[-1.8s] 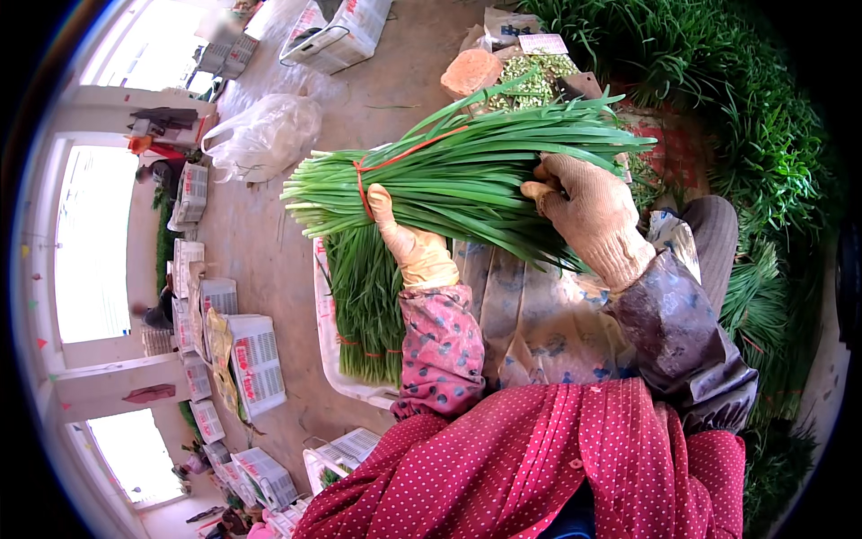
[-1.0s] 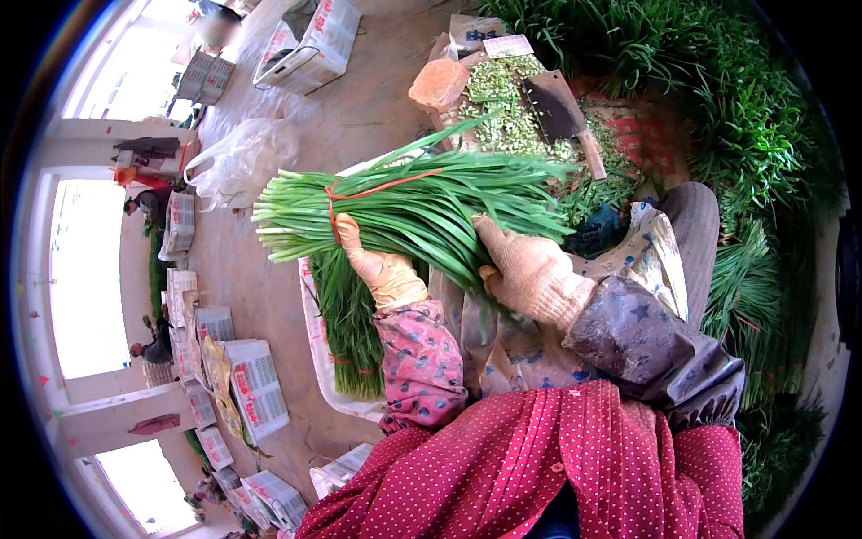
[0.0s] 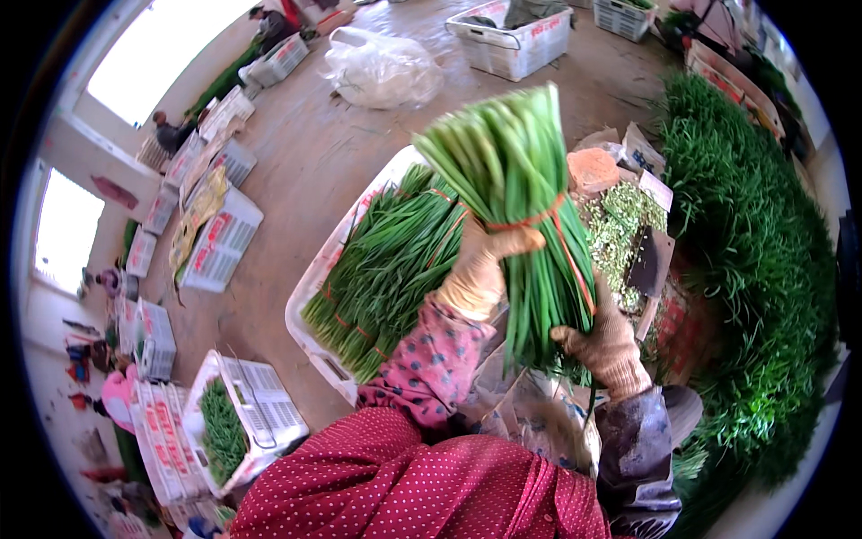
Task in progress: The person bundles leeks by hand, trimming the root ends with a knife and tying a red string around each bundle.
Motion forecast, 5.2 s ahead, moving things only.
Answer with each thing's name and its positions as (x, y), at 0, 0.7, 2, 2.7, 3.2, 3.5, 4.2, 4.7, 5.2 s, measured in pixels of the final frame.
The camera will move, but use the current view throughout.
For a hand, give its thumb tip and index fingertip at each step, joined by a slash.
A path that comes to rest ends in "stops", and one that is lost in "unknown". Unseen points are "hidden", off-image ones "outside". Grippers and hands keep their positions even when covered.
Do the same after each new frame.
leek bundle tied with red string: (532, 243) (313, 238) (405, 233) (411, 236) (418, 243) (411, 237) (423, 237) (404, 237) (392, 223)
left hand: (542, 243)/(530, 188) (323, 227)/(311, 171) (428, 194)/(400, 165) (435, 196)/(411, 173) (434, 195)/(431, 181) (400, 179)/(422, 172) (439, 198)/(424, 184) (427, 197)/(414, 185) (415, 194)/(387, 175)
right hand: (554, 334)/(588, 273) (557, 363)/(563, 346) (550, 364)/(556, 349) (589, 320)/(593, 302) (408, 174)/(401, 163) (406, 192)/(420, 192) (464, 223)/(456, 202) (492, 242)/(498, 212) (632, 494)/(645, 492)

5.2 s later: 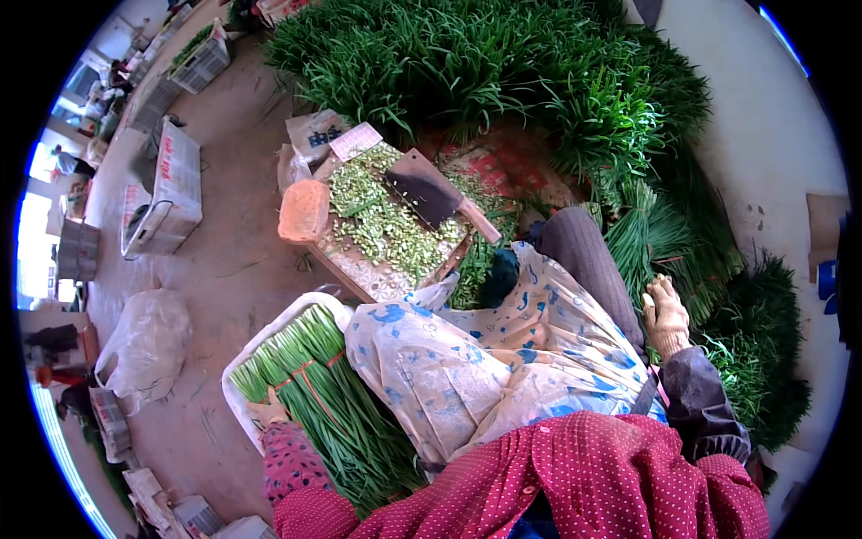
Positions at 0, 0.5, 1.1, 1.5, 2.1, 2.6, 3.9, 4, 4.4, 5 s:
leek bundle tied with red string: (290, 418) (285, 423) (277, 403) stops
leek bundle tied with red string: hidden hidden hidden (462, 71) (483, 80) (285, 199) (333, 242) (328, 254) (329, 260) (331, 250)
left hand: (269, 386)/(244, 402) (284, 398)/(251, 391) (375, 349)/(359, 328) (377, 330)/(363, 310) (409, 284)/(378, 258) (334, 246)/(326, 240) (385, 232)/(344, 178) (401, 246)/(360, 179) (396, 238)/(359, 193) (404, 225)/(359, 170)
right hand: (647, 303)/(653, 287) (620, 290)/(619, 279) (494, 160)/(508, 142) (455, 80)/(460, 74) (481, 30)/(482, 40) (295, 244)/(264, 196) (461, 237)/(458, 209) (463, 235)/(459, 209) (449, 225)/(450, 223) (466, 219)/(473, 208)

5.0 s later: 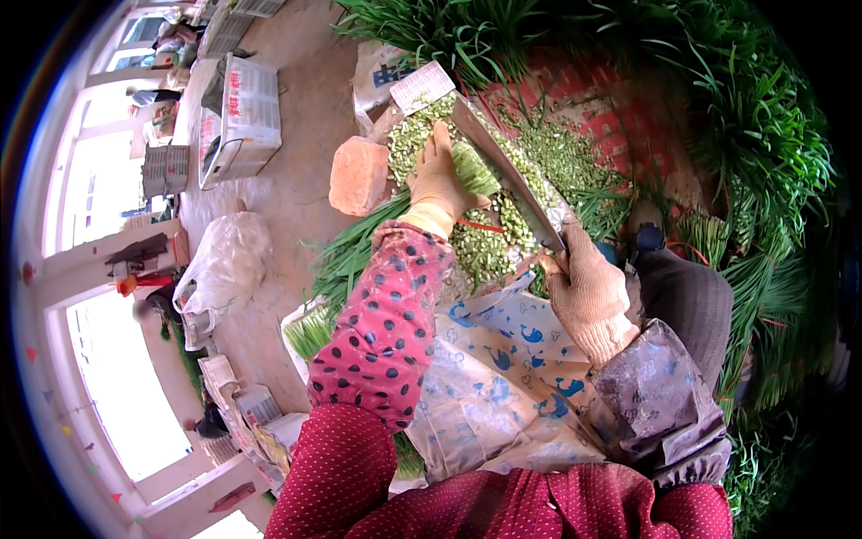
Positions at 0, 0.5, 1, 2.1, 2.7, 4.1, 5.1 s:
leek bundle tied with red string: (384, 226) (379, 224) (374, 223) (385, 223) (384, 224) (515, 340) (405, 348)
cleaver with wooden handle: (512, 182) (497, 185) (494, 195) (480, 166) (485, 147) hidden hidden
left hand: (484, 205)/(433, 122) (478, 184)/(455, 158) (473, 199)/(458, 155) (480, 196)/(463, 162) (472, 227)/(443, 130) (456, 382)/(491, 371) (376, 356)/(352, 295)
right hand: (547, 259)/(564, 242) (539, 261)/(551, 243) (532, 260)/(543, 245) (510, 210)/(514, 209) (509, 198)/(519, 186) (572, 357)/(490, 329) (434, 410)/(442, 340)

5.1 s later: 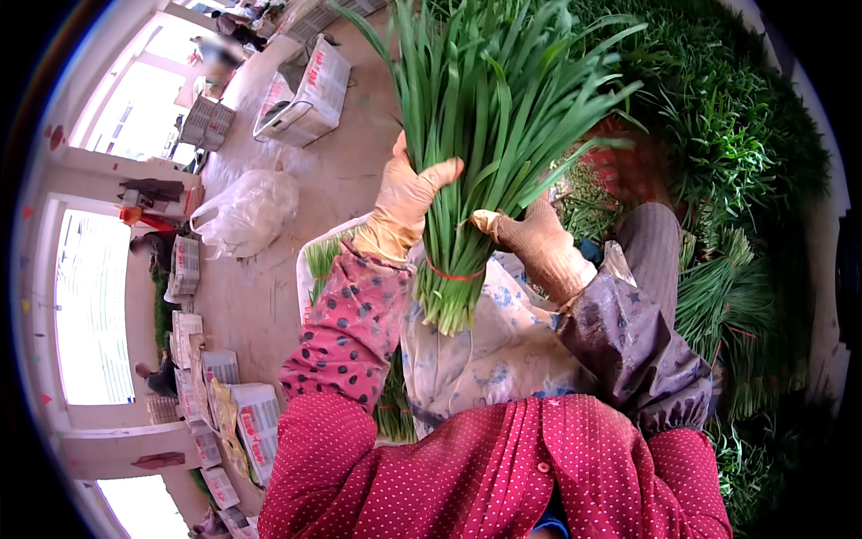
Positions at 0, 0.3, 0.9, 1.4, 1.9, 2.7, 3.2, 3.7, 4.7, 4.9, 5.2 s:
leek bundle tied with red string: (471, 168) (459, 178) (442, 231) (425, 226) (424, 233) (453, 250) (483, 283) (477, 275) (439, 273) stops
left hand: (458, 158)/(450, 132) (452, 160)/(445, 138) (433, 240)/(430, 215) (411, 233)/(403, 214) (403, 234)/(399, 219) (454, 306)/(445, 256) (440, 275)/(427, 187) (473, 241)/(467, 229) (411, 230)/(415, 227) (409, 229)/(416, 227) (421, 226)/(426, 226)
right hand: (479, 214)/(486, 189) (491, 198)/(496, 191) (575, 217)/(576, 198) (473, 288)/(461, 267) (466, 288)/(451, 256) (476, 289)/(465, 263) (551, 230)/(519, 233) (648, 173)/(642, 172) (492, 300)/(484, 277) (492, 304)/(487, 283) (457, 315)/(461, 309)

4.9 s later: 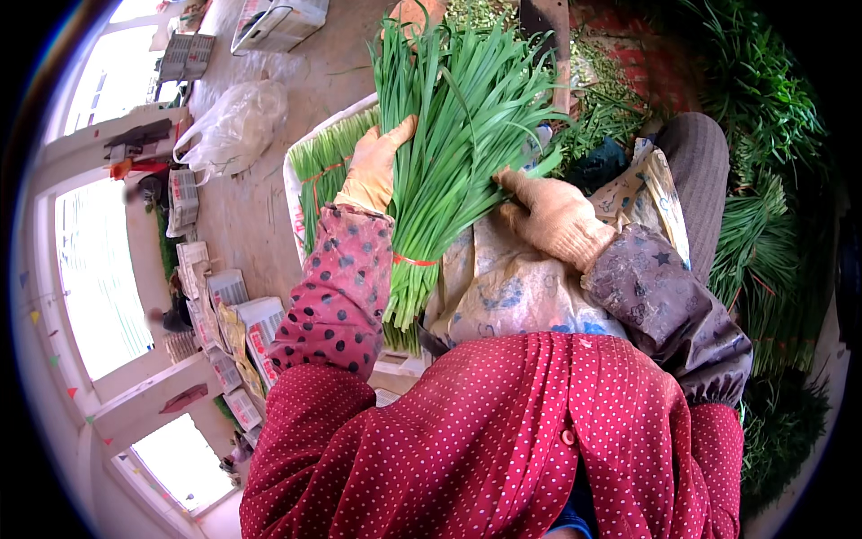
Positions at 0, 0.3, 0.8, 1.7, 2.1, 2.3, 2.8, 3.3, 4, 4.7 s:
leek bundle tied with red string: (444, 168) (450, 164) (458, 158) (458, 167) (460, 164) (460, 158) (467, 165) (471, 164) (488, 161) (485, 168)
left hand: (406, 116)/(416, 114) (421, 111)/(428, 112) (433, 113)/(435, 113) (431, 117)/(426, 112) (428, 114)/(443, 111) (430, 110)/(441, 111) (454, 116)/(453, 109) stops
right hand: (511, 204)/(505, 178) (467, 217)/(472, 208) (464, 225)/(469, 226) (502, 239)/(482, 198) (498, 210)/(463, 153) (519, 199)/(494, 161) (487, 97)/(485, 79) (482, 78)/(487, 86) (545, 80)/(553, 95) (485, 74)/(491, 73)

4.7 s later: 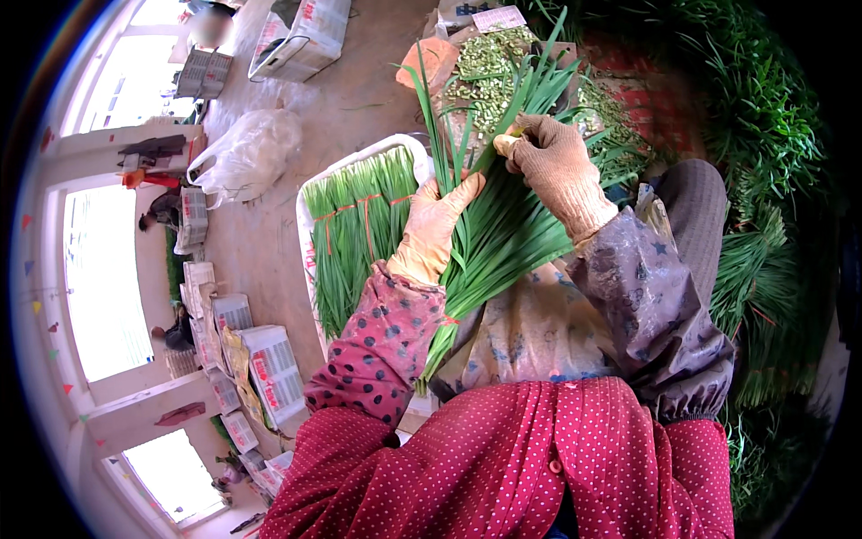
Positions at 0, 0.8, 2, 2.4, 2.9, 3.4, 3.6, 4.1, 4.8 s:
leek bundle tied with red string: (496, 229) (527, 230) (470, 201) (474, 208) (455, 203) (465, 208) (466, 216) (486, 217) (480, 213)
left hand: (474, 180)/(472, 169) (489, 174)/(461, 133) (456, 221)/(442, 187) (465, 226)/(451, 187) (442, 175)/(432, 163) (448, 188)/(442, 170) (439, 189)/(431, 170) (469, 175)/(462, 162) (461, 172)/(451, 160)
right hand: (499, 142)/(504, 139) (660, 95)/(651, 89) (620, 148)/(612, 138) (525, 195)/(527, 182) (513, 226)/(508, 209) (499, 195)/(510, 178) (500, 194)/(506, 192) (653, 109)/(656, 103) (480, 251)/(475, 226)

